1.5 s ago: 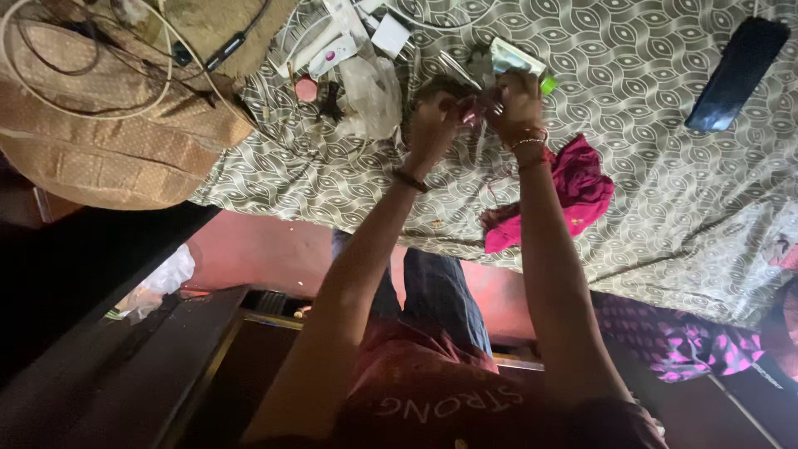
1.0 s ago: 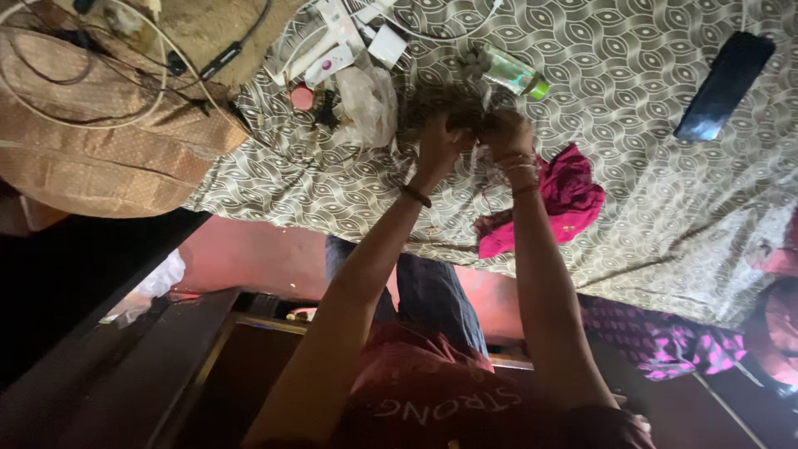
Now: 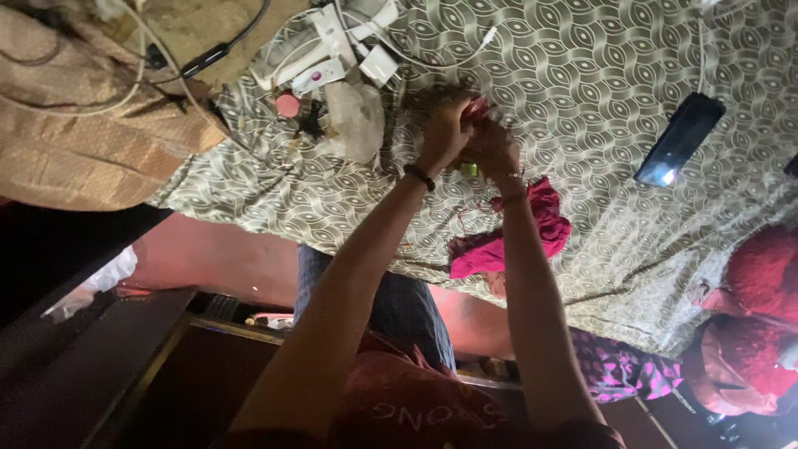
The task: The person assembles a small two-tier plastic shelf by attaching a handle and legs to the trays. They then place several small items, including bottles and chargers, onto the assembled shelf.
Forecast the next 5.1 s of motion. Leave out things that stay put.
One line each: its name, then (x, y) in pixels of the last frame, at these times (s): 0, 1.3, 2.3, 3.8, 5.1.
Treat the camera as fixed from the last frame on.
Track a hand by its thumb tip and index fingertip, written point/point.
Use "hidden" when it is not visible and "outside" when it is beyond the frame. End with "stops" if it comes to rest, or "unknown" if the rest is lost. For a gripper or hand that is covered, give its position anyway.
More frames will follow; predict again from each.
crumpled clear plastic bag: (354, 121) (354, 121) (354, 121) (451, 183) (387, 194)
small round jar with red lid: (288, 106) (288, 106) (288, 106) (288, 106) (321, 192)
black hair clip: (312, 120) (312, 120) (312, 120) (312, 120) (340, 182)

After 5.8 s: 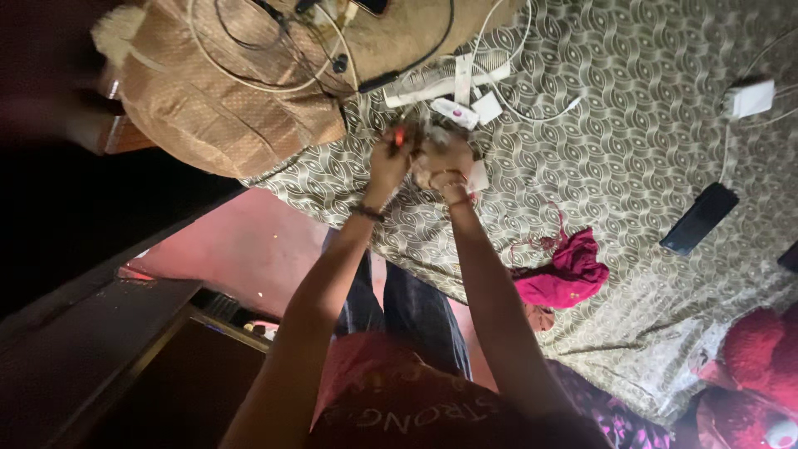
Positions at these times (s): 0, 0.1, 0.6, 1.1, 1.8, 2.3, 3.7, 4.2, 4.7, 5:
crumpled clear plastic bag: (438, 147) (437, 165) (467, 152) hidden hidden hidden hidden hidden hidden hidden
small round jar with red lid: (399, 137) (409, 152) outside hidden hidden hidden hidden hidden hidden hidden
white charger with white cable: (486, 107) (486, 107) (486, 107) (486, 107) (486, 107) (486, 107) (594, 246) (573, 225) stops
flat white stick with purple spot: (454, 112) (454, 112) (454, 112) (454, 112) (454, 112) (435, 150) (450, 233) (420, 217) (399, 192) (216, 127)
flat white strip: (463, 79) (463, 79) (463, 79) (463, 79) (463, 79) (463, 79) (463, 79) (479, 204) (397, 243) (190, 118)
left hand: (413, 144)/(411, 127) (421, 149)/(424, 136) (380, 158)/(359, 86) unknown
right hand: (427, 143)/(437, 138) (430, 147)/(434, 140) (481, 87)/(480, 62) unknown

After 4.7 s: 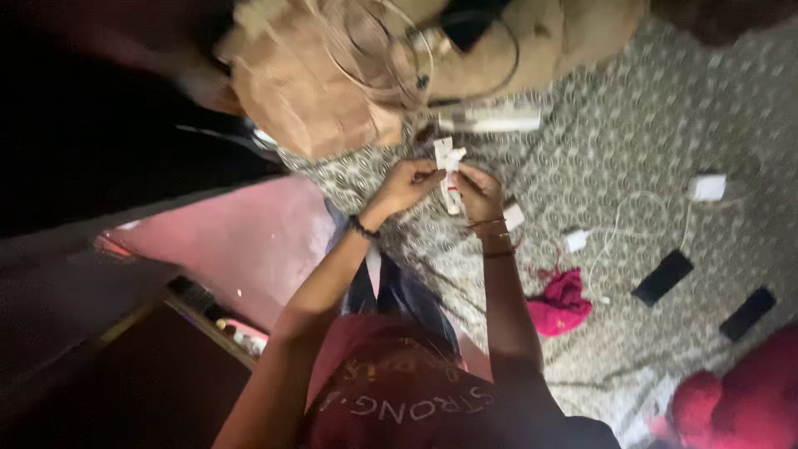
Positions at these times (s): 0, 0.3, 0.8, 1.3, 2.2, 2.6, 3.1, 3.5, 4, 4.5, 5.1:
flat white stick with purple spot: (444, 162) (404, 10) hidden hidden hidden hidden hidden hidden hidden hidden hidden
flat white strip: (454, 172) outside hidden hidden hidden hidden hidden hidden hidden hidden hidden
bright pink cloth: (559, 304) (559, 304) hidden hidden (547, 361) (530, 338) (435, 297) (447, 345) (446, 300) (442, 305) (437, 288)
rust brown cloth: hidden hidden hidden hidden (499, 377) (512, 371) (493, 339) (466, 314) (417, 290) (424, 294) (447, 304)
left hand: (442, 177)/(445, 170) (405, 62)/(413, 29) unknown
right hand: (456, 178)/(456, 163) (437, 15)/outside unknown

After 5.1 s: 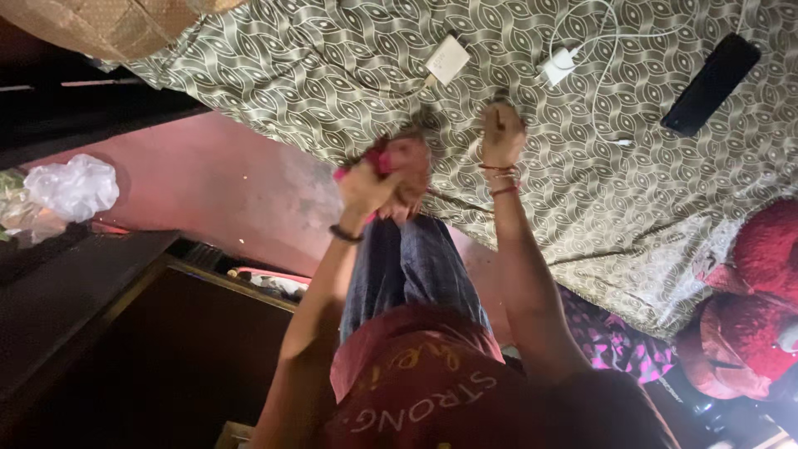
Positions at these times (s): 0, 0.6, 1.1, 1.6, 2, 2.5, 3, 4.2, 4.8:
bright pink cloth: (378, 163) (372, 148) (372, 148) (372, 148) (372, 148) (372, 148) (372, 148) (401, 190) (164, 244)
rust brown cloth: (405, 177) (432, 162) (432, 162) (432, 162) (432, 162) (432, 162) (432, 162) (429, 155) (187, 158)
small metal safety pin: hidden (471, 143) (434, 163) (423, 170) (420, 146) (402, 121) (431, 138) hidden hidden
left hand: (399, 171)/(383, 172) (472, 155)/(480, 130) (438, 172)/(444, 154) (429, 184)/(441, 167) (414, 148)/(428, 138) (393, 103)/(406, 99) (428, 122)/(444, 122) (402, 149)/(400, 132) (211, 109)/(180, 67)
right hand: (490, 106)/(488, 106) (475, 157)/(474, 144) (445, 173)/(436, 160) (433, 182)/(427, 175) (442, 161)/(431, 155) (471, 73)/(470, 71) (457, 145)/(445, 135) (467, 86)/(475, 65) (304, 4)/outside

